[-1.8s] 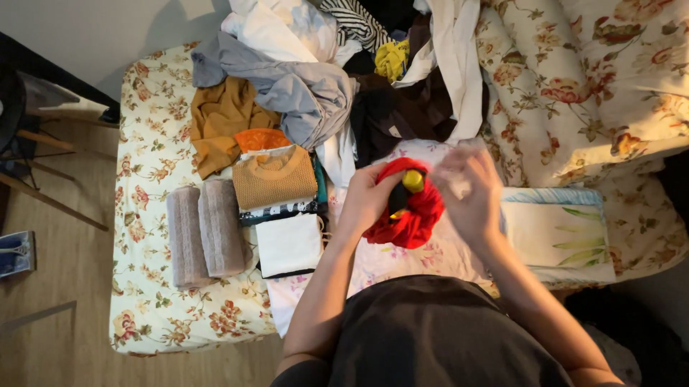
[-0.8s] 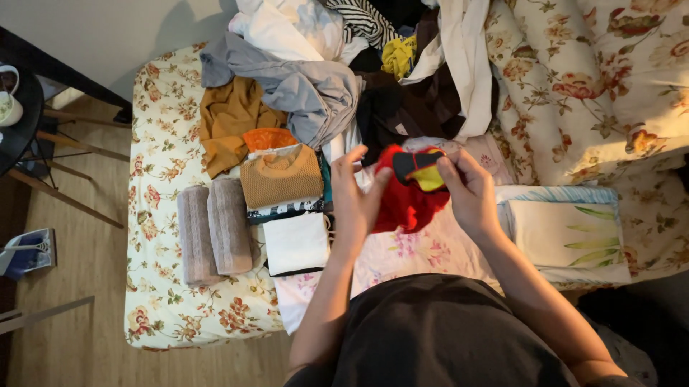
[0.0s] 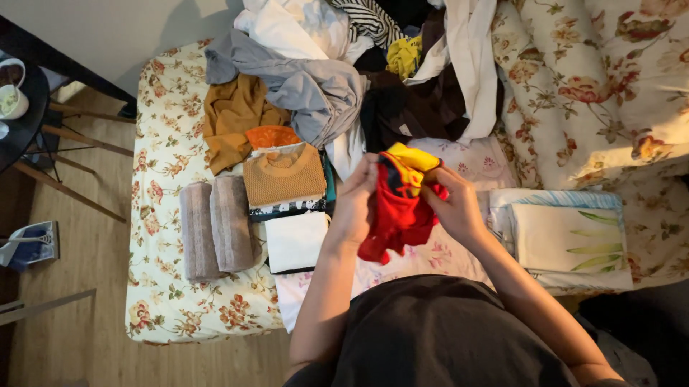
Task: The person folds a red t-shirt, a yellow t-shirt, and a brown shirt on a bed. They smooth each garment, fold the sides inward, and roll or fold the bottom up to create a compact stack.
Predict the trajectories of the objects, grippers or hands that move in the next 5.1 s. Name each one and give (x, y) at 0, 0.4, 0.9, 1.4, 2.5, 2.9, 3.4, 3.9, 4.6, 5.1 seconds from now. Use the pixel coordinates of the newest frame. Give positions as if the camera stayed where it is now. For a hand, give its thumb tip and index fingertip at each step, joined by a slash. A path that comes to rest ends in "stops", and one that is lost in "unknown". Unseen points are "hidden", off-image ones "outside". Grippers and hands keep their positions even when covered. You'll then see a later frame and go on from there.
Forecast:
red long-sleeved shirt: (401, 201) (414, 191) (409, 196) (416, 176) (399, 198) (421, 184) (394, 209) (417, 182) (408, 184) (369, 199)
left hand: (376, 166)/(387, 160) (390, 187)/(374, 175) (406, 164)/(402, 178) (434, 202)/(412, 184) (370, 159)/(371, 181) (435, 193)/(406, 175) (402, 173)/(403, 165) (423, 212)/(388, 197) (366, 164)/(370, 162) (354, 157)/(358, 161)
right hand: (419, 190)/(420, 183) (416, 182)/(427, 177) (415, 191)/(426, 190) (417, 165)/(426, 167) (418, 174)/(417, 178) (455, 140)/(445, 158) (397, 220)/(412, 199) (422, 162)/(432, 160) (471, 149)/(494, 137) (409, 213)/(410, 200)

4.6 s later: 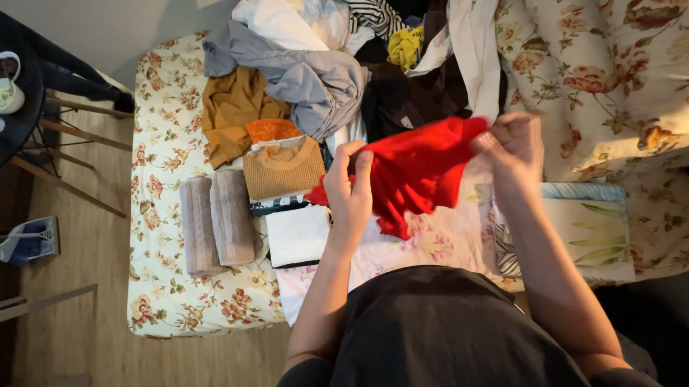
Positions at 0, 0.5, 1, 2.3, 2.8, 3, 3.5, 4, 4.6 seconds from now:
red long-sleeved shirt: (411, 172) (371, 187) (393, 184) (395, 195) (438, 197) (416, 199) (386, 187) (426, 203) (387, 195)
left hand: (369, 151)/(372, 149) (355, 144)/(360, 148) (369, 147)/(356, 130) (340, 196)/(352, 184) (432, 184)/(430, 166) (418, 167)/(423, 149) (331, 187)/(345, 168) (420, 182)/(421, 164) (350, 159)/(356, 150)
right hand: (477, 136)/(501, 123) (412, 201)/(413, 188) (417, 170)/(415, 167) (454, 164)/(452, 154) (437, 167)/(438, 149) (417, 196)/(427, 162) (432, 161)/(425, 152) (442, 167)/(435, 156) (424, 192)/(424, 182)

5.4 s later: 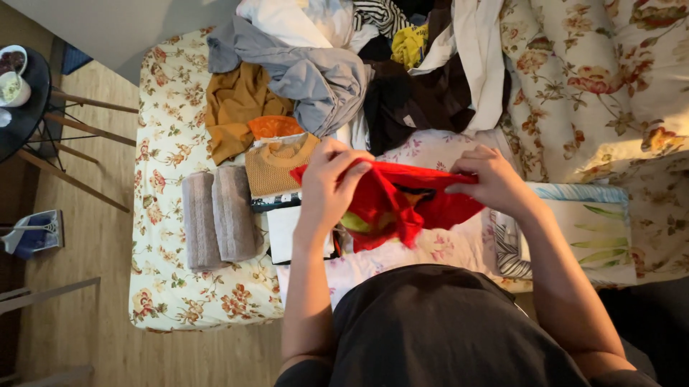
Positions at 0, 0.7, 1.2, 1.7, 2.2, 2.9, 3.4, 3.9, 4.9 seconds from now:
red long-sleeved shirt: (401, 197) (405, 184) (402, 184) (409, 179) (411, 183) (396, 135) (411, 214) (413, 227) (408, 196)
left hand: (372, 164)/(374, 164) (370, 182)/(355, 161) (355, 180)/(343, 171) (337, 170)/(340, 161) (328, 191)/(334, 175) (319, 147)/(320, 117) (379, 274)/(386, 270) (383, 273)/(392, 272) (367, 211)/(359, 209)
right hand: (446, 191)/(455, 175) (483, 181)/(463, 158) (462, 184)/(466, 158) (481, 168)/(484, 159) (500, 165)/(488, 149) (489, 135)/(475, 116) (483, 253)/(469, 251) (469, 278)/(468, 264) (431, 227)/(431, 221)

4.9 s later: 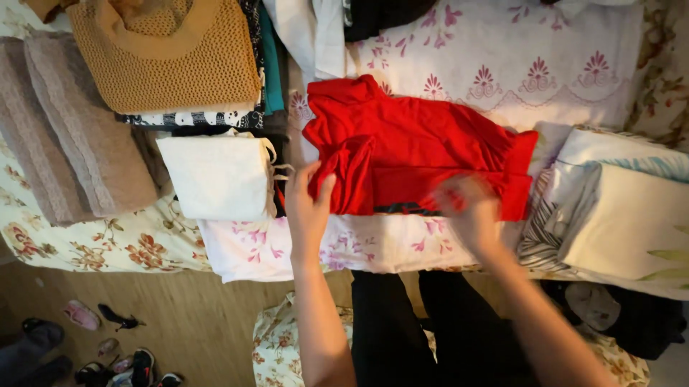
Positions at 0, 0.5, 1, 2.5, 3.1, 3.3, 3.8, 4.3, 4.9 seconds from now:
red long-sleeved shirt: (415, 156) (405, 153) (402, 148) (409, 161) (414, 156) (414, 155) (415, 159) (421, 154) (420, 175)
left hand: (336, 177)/(323, 165) (316, 182)/(314, 181) (320, 202)/(318, 185) (362, 194)/(346, 186) (368, 200)/(346, 192) (374, 194)/(360, 184) (391, 203)/(375, 181) (366, 212)/(367, 190) (365, 245)/(372, 218)
right hand: (438, 196)/(441, 187) (382, 215)/(387, 206) (465, 152)/(458, 145) (512, 212)/(504, 182) (441, 207)/(436, 180) (426, 208)/(432, 176) (454, 205)/(457, 177) (467, 210)/(452, 185) (466, 231)/(458, 204)

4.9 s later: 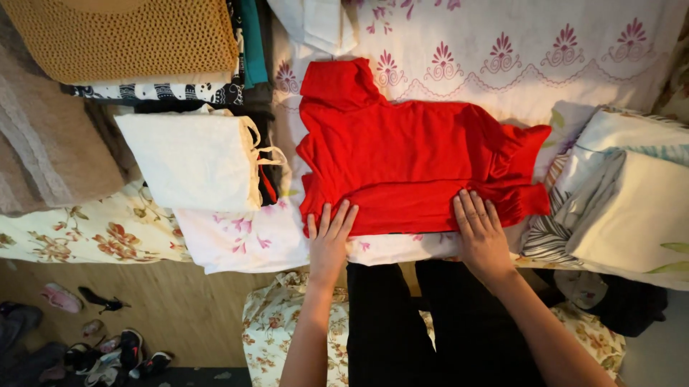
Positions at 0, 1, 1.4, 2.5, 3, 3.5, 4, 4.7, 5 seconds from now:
red long-sleeved shirt: (415, 161) (414, 161) (427, 163) (400, 150) (407, 146) (411, 146) (397, 164) (390, 151) (378, 148)
left hand: (350, 234)/(359, 207) (322, 84)/(306, 90) (353, 138)/(339, 132) (308, 67)/(273, 50) (309, 75)/(296, 76) (301, 82)/(288, 59) (310, 147)/(296, 152) (293, 124)/(281, 119) (279, 97)/(235, 68)
right hand: (460, 225)/(454, 196) (476, 99)/(489, 84) (368, 71)/(371, 100) (435, 99)/(434, 82) (514, 127)/(526, 111) (535, 127)/(539, 117) (512, 181)/(500, 169) (282, 46)/(273, 28) (285, 74)/(274, 52)

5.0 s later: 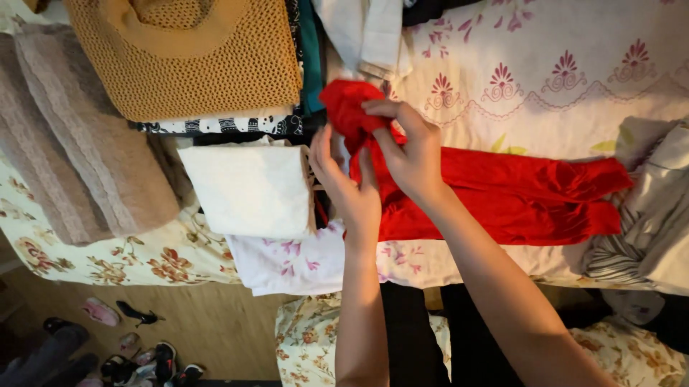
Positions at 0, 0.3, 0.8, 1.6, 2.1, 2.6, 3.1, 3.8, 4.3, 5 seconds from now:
red long-sleeved shirt: (474, 196) (480, 200) (494, 214) (502, 213) (490, 196) (498, 197) (485, 188) (493, 195) (504, 194) (522, 202)
left hand: (365, 147)/(328, 125) (356, 154)/(343, 148) (299, 239)/(332, 185) (385, 185)/(387, 180) (414, 170)/(398, 162) (413, 164)/(408, 148) (502, 209)/(506, 167) (507, 202)/(525, 175) (533, 213)/(531, 177) (579, 211)/(574, 198)
right hand: (374, 126)/(368, 109) (401, 117)/(404, 101) (363, 209)/(369, 185) (575, 226)/(606, 206) (562, 204)/(589, 202) (613, 203)/(612, 196) (577, 210)/(597, 206) (582, 208)/(621, 179) (627, 221)/(624, 206) (644, 195)/(627, 180)

